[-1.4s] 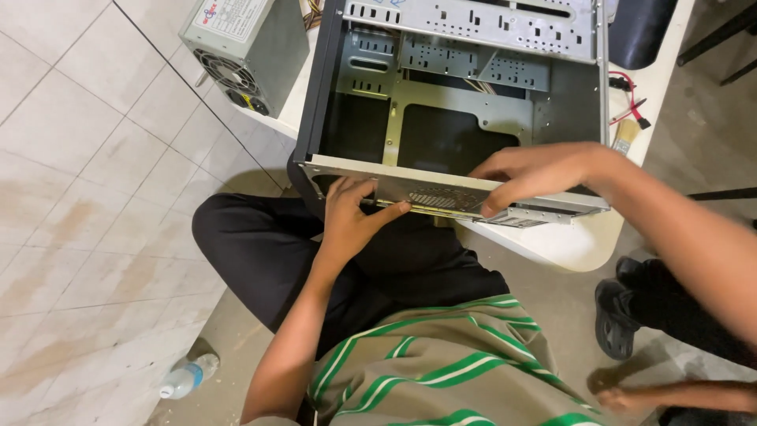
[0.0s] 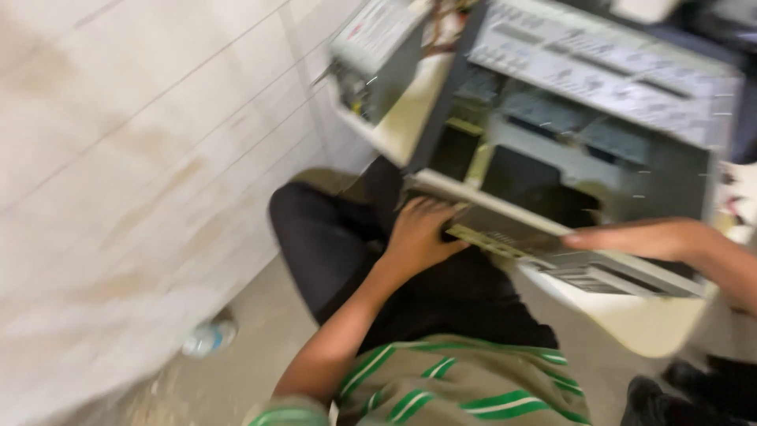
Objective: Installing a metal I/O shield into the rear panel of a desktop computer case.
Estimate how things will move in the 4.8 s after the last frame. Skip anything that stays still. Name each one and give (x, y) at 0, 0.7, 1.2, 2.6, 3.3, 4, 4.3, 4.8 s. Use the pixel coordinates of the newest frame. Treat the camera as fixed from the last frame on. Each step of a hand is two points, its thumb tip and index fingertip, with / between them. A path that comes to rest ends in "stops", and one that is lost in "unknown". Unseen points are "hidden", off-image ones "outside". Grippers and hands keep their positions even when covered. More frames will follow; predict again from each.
thin metal I/O shield: (485, 243) (498, 246) stops
left hand: (466, 246)/(465, 210) (480, 246)/(464, 213) (484, 246)/(459, 216) (477, 248)/(463, 212) (475, 246)/(462, 215) (475, 242)/(454, 228) stops
right hand: (573, 240)/(564, 238) (562, 236)/(559, 239) (557, 234)/(548, 236) (557, 240)/(529, 235) (555, 243)/(523, 235) stops

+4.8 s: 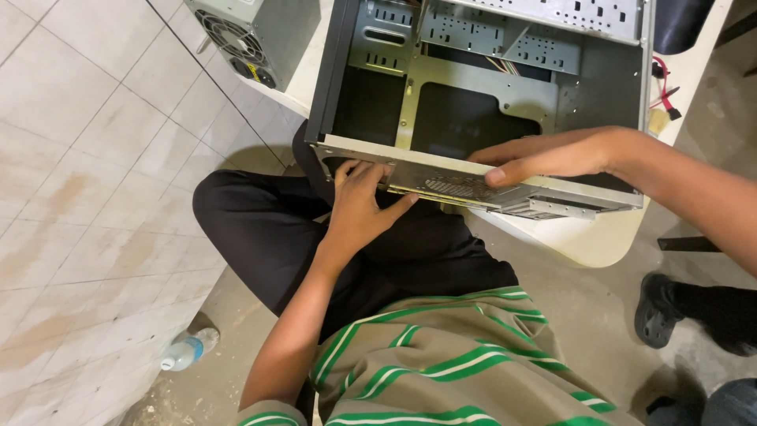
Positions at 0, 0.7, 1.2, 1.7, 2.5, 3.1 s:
left hand: (416, 196)/(391, 185) (411, 197)/(388, 186) (407, 204)/(389, 181) stops
right hand: (488, 178)/(456, 178) (492, 163)/(474, 166) (488, 161)/(476, 171) (497, 119)/(470, 148) (483, 136)/(488, 153) (488, 133)/(490, 151)

